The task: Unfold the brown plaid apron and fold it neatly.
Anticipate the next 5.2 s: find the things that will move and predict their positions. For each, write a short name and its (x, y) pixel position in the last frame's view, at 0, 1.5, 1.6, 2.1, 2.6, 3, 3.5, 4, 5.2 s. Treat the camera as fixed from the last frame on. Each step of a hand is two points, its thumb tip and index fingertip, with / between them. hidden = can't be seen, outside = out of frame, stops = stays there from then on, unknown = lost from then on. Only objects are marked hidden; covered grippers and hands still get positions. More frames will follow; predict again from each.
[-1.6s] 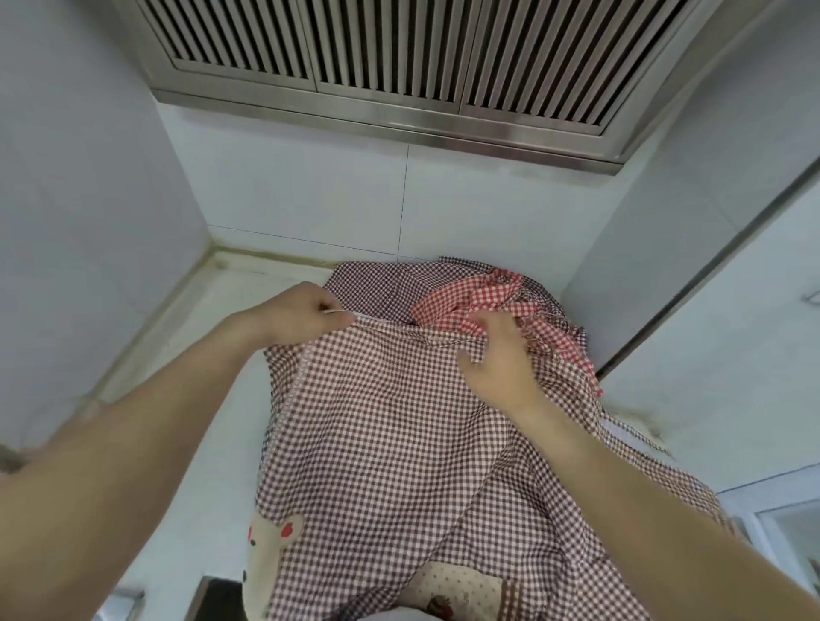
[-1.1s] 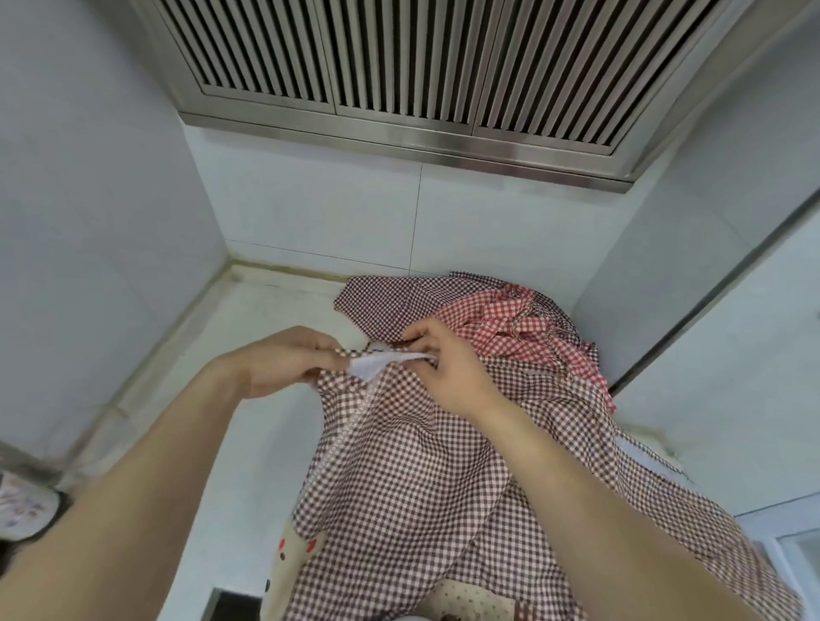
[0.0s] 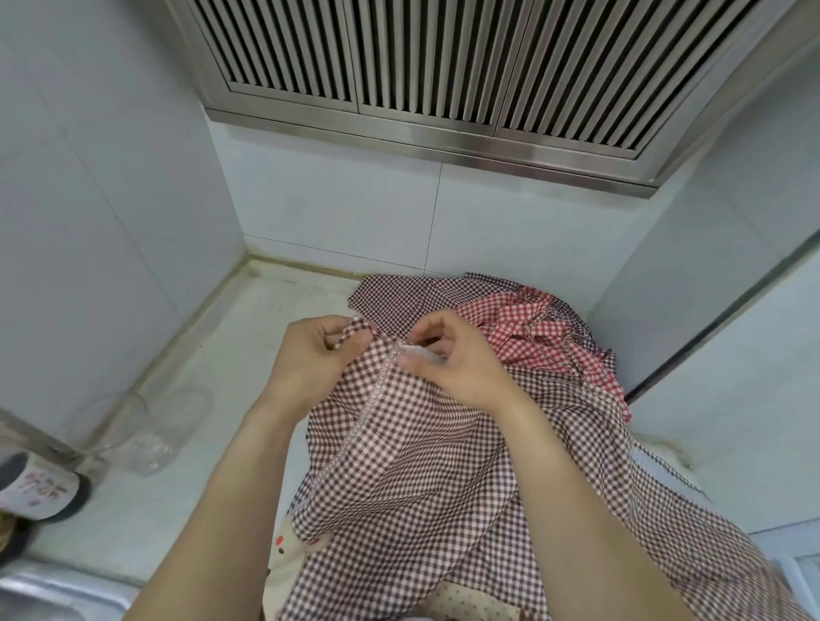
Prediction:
brown plaid apron with bear patches: (468, 493) (432, 474) (432, 466) (436, 476) (470, 485) (459, 480) (428, 487) (441, 505) (480, 498)
left hand: (368, 335)/(376, 331) (290, 272)/(316, 266) (284, 267)/(306, 255) (393, 305)/(380, 272) (312, 485)/(300, 475) (269, 462)/(239, 475) (166, 493)/(151, 499) (369, 483)/(364, 430) (460, 378)/(469, 351)
right hand: (396, 359)/(411, 338) (442, 347)/(443, 339) (454, 324)/(456, 324) (384, 305)/(378, 292) (468, 331)/(472, 330) (458, 326)/(454, 320) (354, 388)/(350, 380) (475, 440)/(468, 412) (546, 403)/(551, 399)

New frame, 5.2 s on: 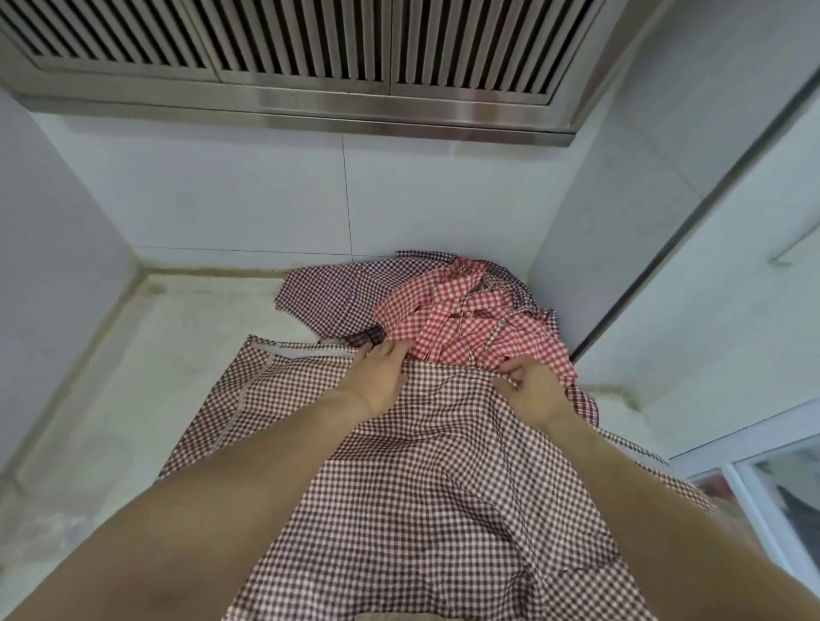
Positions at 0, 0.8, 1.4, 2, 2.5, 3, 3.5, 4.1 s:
brown plaid apron with bear patches: (442, 493) (415, 496) (410, 510) (413, 510) (441, 503) (437, 480) (446, 479) (431, 502)
left hand: (403, 371)/(409, 339) (232, 354)/(219, 358) (191, 346)/(171, 356) (382, 408)/(386, 377) (441, 372)/(434, 369) (438, 346)/(438, 348) (435, 340)/(433, 354) (449, 353)/(446, 361)
right hand: (495, 379)/(500, 373) (514, 358)/(526, 365) (494, 355)/(503, 368) (468, 358)/(472, 368) (456, 371)/(451, 374) (457, 285)/(450, 291) (489, 367)/(488, 366) (537, 413)/(549, 421)

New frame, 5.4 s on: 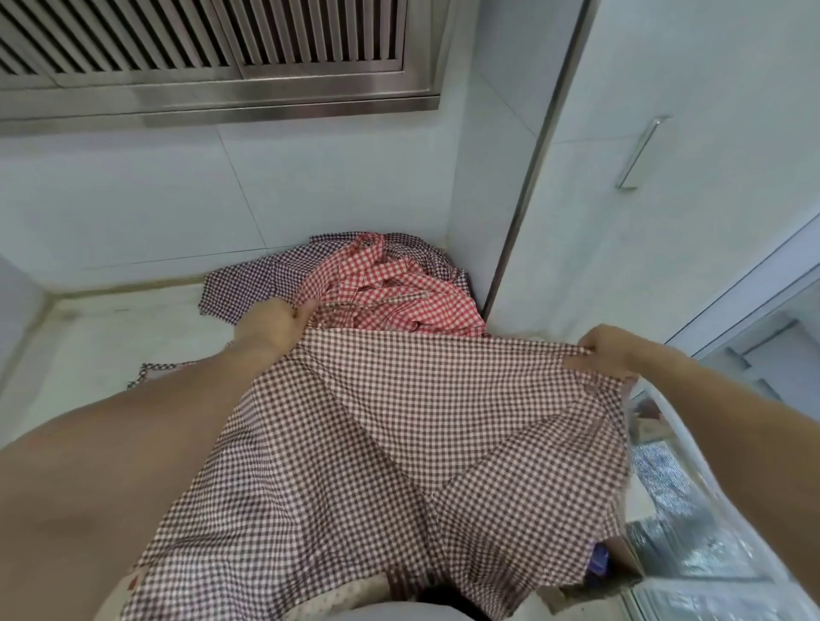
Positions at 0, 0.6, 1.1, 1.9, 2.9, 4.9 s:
brown plaid apron with bear patches: (378, 467) (374, 464) (369, 463) (375, 452) (349, 459) (312, 471)
left hand: (320, 299)/(290, 340) (277, 277)/(259, 307) (401, 393)/(399, 347) (364, 312)/(355, 307) (286, 366)/(283, 357) unknown
right hand: (561, 361)/(585, 368) (587, 328)/(616, 342) (592, 321)/(621, 337) (498, 339)/(494, 327) (446, 326)/(454, 324) (392, 318)/(386, 306)

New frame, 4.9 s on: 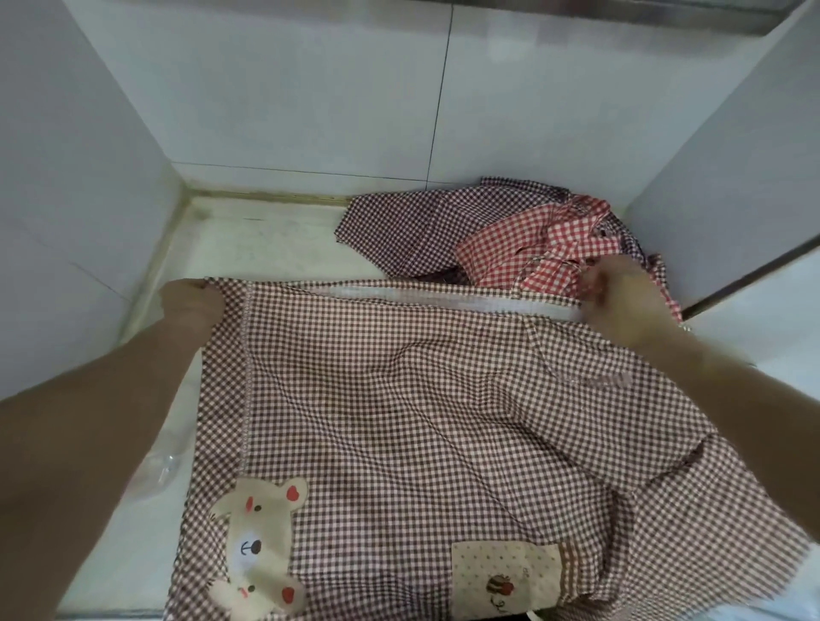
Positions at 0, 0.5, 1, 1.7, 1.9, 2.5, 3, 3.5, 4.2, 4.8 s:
brown plaid apron with bear patches: (468, 448) (465, 442) (458, 441) (462, 433) (466, 435) (480, 455) (472, 427) (495, 449) (502, 455) (508, 453)
right hand: (595, 304)/(588, 287) (509, 311)/(517, 314) (504, 297)/(522, 299) (558, 208)/(556, 208) (571, 201)/(570, 193) (523, 372)/(516, 308) (695, 438)/(728, 417) (677, 575)/(696, 550) (651, 396)/(606, 386) (626, 400)/(630, 398)

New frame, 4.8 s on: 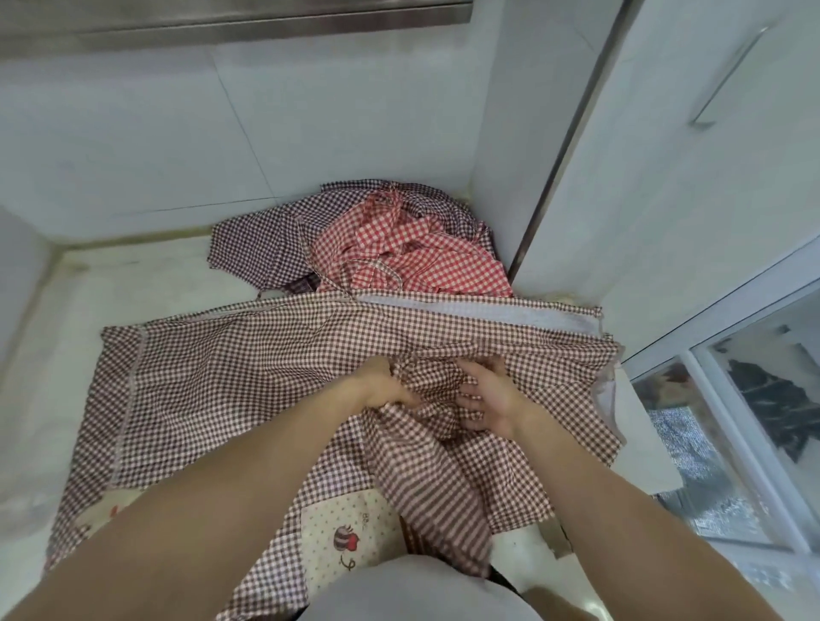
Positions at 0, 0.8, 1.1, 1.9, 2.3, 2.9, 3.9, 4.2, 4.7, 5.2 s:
brown plaid apron with bear patches: (359, 429) (341, 438) (345, 420) (386, 430) (393, 419) (385, 408) (380, 417) (370, 431) (350, 427) (334, 442)
left hand: (420, 401)/(395, 379) (340, 393)/(319, 339) (399, 424)/(387, 376) (395, 394)/(365, 367) (374, 328)/(374, 312) (368, 294)/(358, 279) (428, 366)/(397, 316) (407, 367)/(385, 317) (418, 479)/(418, 455) (381, 512)/(378, 516)
right hand: (455, 359)/(477, 357) (449, 379)/(481, 348) (508, 414)/(539, 370) (546, 342)/(555, 334) (557, 314)/(570, 322) (564, 309)/(573, 306) (573, 414)/(600, 366) (579, 426)/(597, 389) (428, 513)/(420, 462) (410, 541)/(415, 512)

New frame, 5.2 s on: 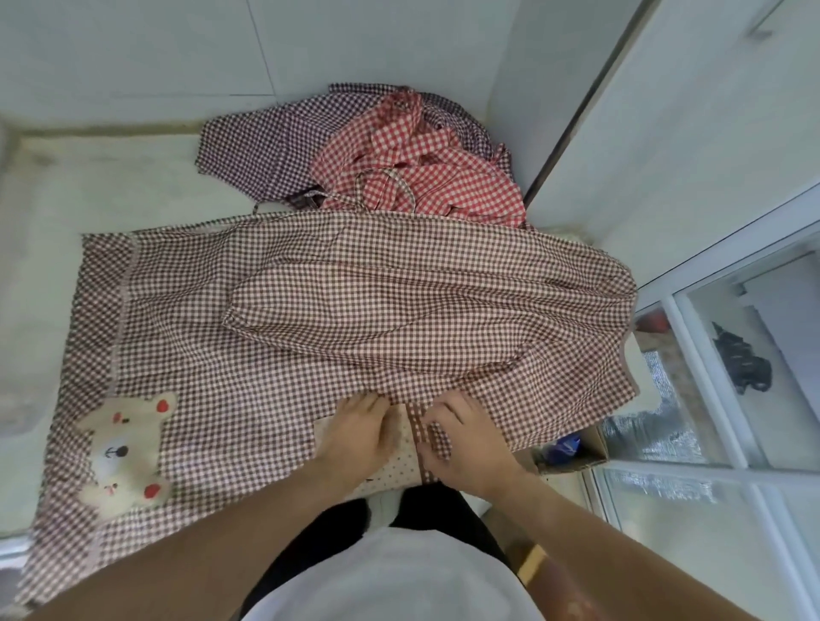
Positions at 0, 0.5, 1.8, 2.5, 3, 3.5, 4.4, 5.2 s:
brown plaid apron with bear patches: (346, 352) (350, 350) (368, 332) (351, 304) (360, 293) (360, 305) (379, 368) (351, 373)
left hand: (392, 417)/(387, 423) (391, 435)/(370, 411) (184, 386)/(180, 380) (167, 220)/(180, 229) (251, 235)/(250, 200) (284, 233)/(279, 243) (182, 332)/(163, 333) (89, 334)/(91, 351)
right hand: (420, 442)/(425, 417) (431, 458)/(422, 410) (513, 335)/(494, 327) (498, 226)/(497, 235) (480, 221)/(489, 229) (449, 246)/(460, 242) (487, 278)/(489, 256) (270, 327)/(275, 306)

